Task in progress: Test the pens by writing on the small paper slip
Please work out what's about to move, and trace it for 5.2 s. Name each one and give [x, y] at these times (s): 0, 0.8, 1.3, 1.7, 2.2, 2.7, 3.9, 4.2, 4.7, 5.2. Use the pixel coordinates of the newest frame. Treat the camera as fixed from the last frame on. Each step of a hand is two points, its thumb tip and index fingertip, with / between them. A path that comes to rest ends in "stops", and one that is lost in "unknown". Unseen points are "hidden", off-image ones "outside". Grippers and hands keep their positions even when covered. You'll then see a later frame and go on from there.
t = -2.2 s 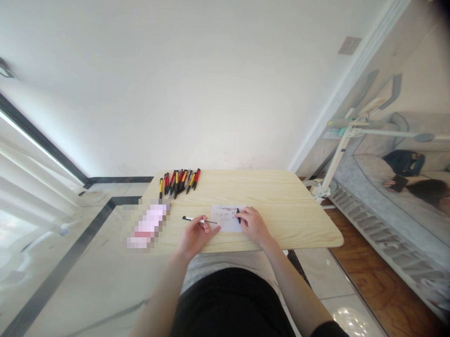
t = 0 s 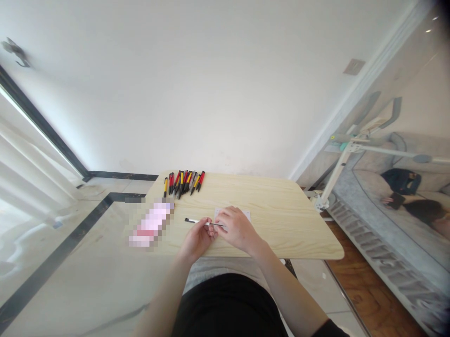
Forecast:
thin pen ink refill: [217, 225] [219, 225] [223, 225] [231, 227] [256, 222] [255, 225] [237, 222] stops
right hand: [217, 227]/[216, 226] [218, 225]/[219, 227] [224, 225]/[224, 229] [239, 228]/[236, 231] [257, 227]/[255, 227] [255, 229]/[253, 230] [238, 228]/[234, 222] [238, 225]/[234, 222] [239, 224]/[236, 223] [238, 220]/[242, 210]

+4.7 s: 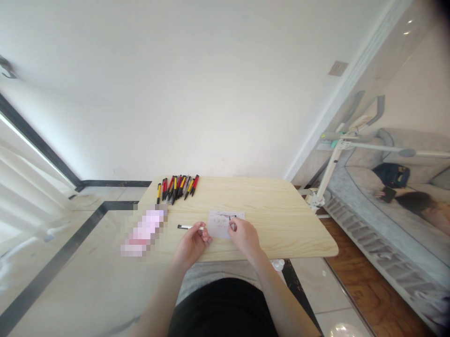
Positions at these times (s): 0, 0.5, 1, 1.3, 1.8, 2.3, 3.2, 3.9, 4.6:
white pen barrel with black clip: [189, 227] [192, 226] [192, 226] [192, 226] [191, 226] [192, 226] [194, 220] [201, 223] [200, 223]
left hand: [202, 225]/[204, 226] [205, 225]/[206, 225] [205, 224]/[207, 225] [204, 225]/[206, 225] [204, 225]/[206, 226] [203, 225]/[206, 224] [208, 220]/[208, 227] [214, 226]/[212, 229] [207, 222]/[207, 223]
right hand: [233, 227]/[231, 226] [232, 223]/[236, 213] [232, 223]/[236, 211] [232, 224]/[236, 212] [234, 224]/[236, 215] [233, 224]/[236, 215] [215, 227]/[212, 224] [215, 229]/[208, 226] [216, 229]/[212, 224]

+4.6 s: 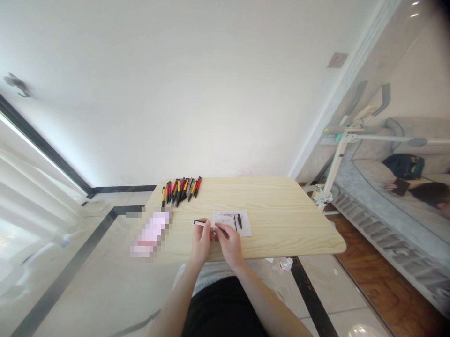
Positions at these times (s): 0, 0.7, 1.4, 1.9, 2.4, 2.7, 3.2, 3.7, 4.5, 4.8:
white pen barrel with black clip: [202, 224] [199, 228] [202, 230] [201, 230] [203, 230] [207, 228] [210, 229] [213, 233] stops
left hand: [209, 222]/[210, 223] [202, 222]/[206, 228] [203, 222]/[208, 227] [204, 221]/[208, 227] [203, 221]/[210, 228] [208, 222]/[215, 221] [212, 224]/[207, 215] [217, 225]/[215, 220] stops
right hand: [218, 229]/[214, 225] [221, 234]/[219, 232] [231, 221]/[229, 222] [235, 221]/[233, 222] [247, 220]/[245, 223] [253, 217]/[250, 216] stops

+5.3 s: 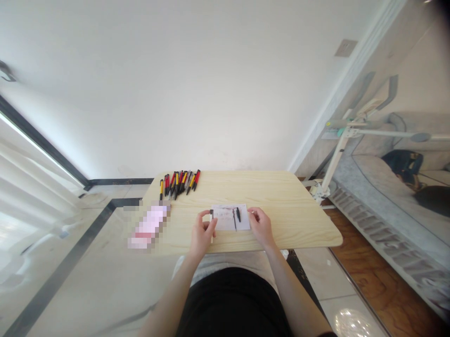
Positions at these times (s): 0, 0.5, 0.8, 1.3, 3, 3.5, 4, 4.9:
white pen barrel with black clip: [212, 225] [213, 227] [213, 227] [214, 226] [216, 214] [224, 210] [222, 213] [224, 216]
left hand: [217, 219]/[212, 214] [217, 220]/[212, 214] [218, 221]/[213, 216] [218, 221]/[214, 217] [219, 212]/[217, 206] [227, 208]/[223, 201] [226, 211]/[224, 202] [226, 215]/[219, 217]

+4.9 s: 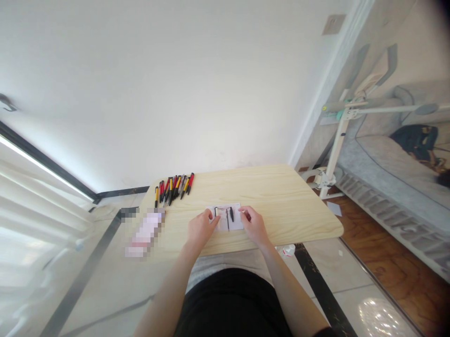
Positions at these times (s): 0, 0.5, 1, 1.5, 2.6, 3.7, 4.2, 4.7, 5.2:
left hand: [217, 217]/[211, 220] [215, 219]/[215, 213] [215, 219]/[215, 214] [215, 220]/[213, 210] [214, 224]/[212, 213] [215, 226]/[213, 214] [215, 227]/[214, 215] stops

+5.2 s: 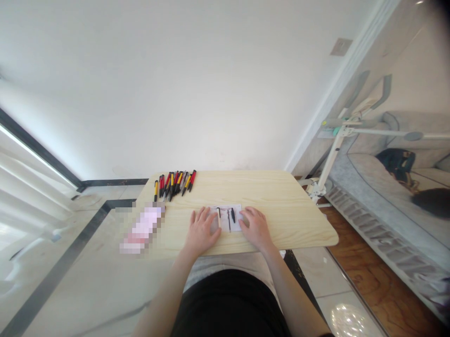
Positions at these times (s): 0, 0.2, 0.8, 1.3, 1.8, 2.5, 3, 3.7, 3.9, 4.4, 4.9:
left hand: [218, 229]/[218, 215] [219, 228]/[219, 215] [219, 229]/[219, 216] [216, 226]/[217, 216] [208, 222]/[207, 213] [209, 222]/[206, 213] [204, 207]/[206, 202] [206, 209]/[208, 206] stops

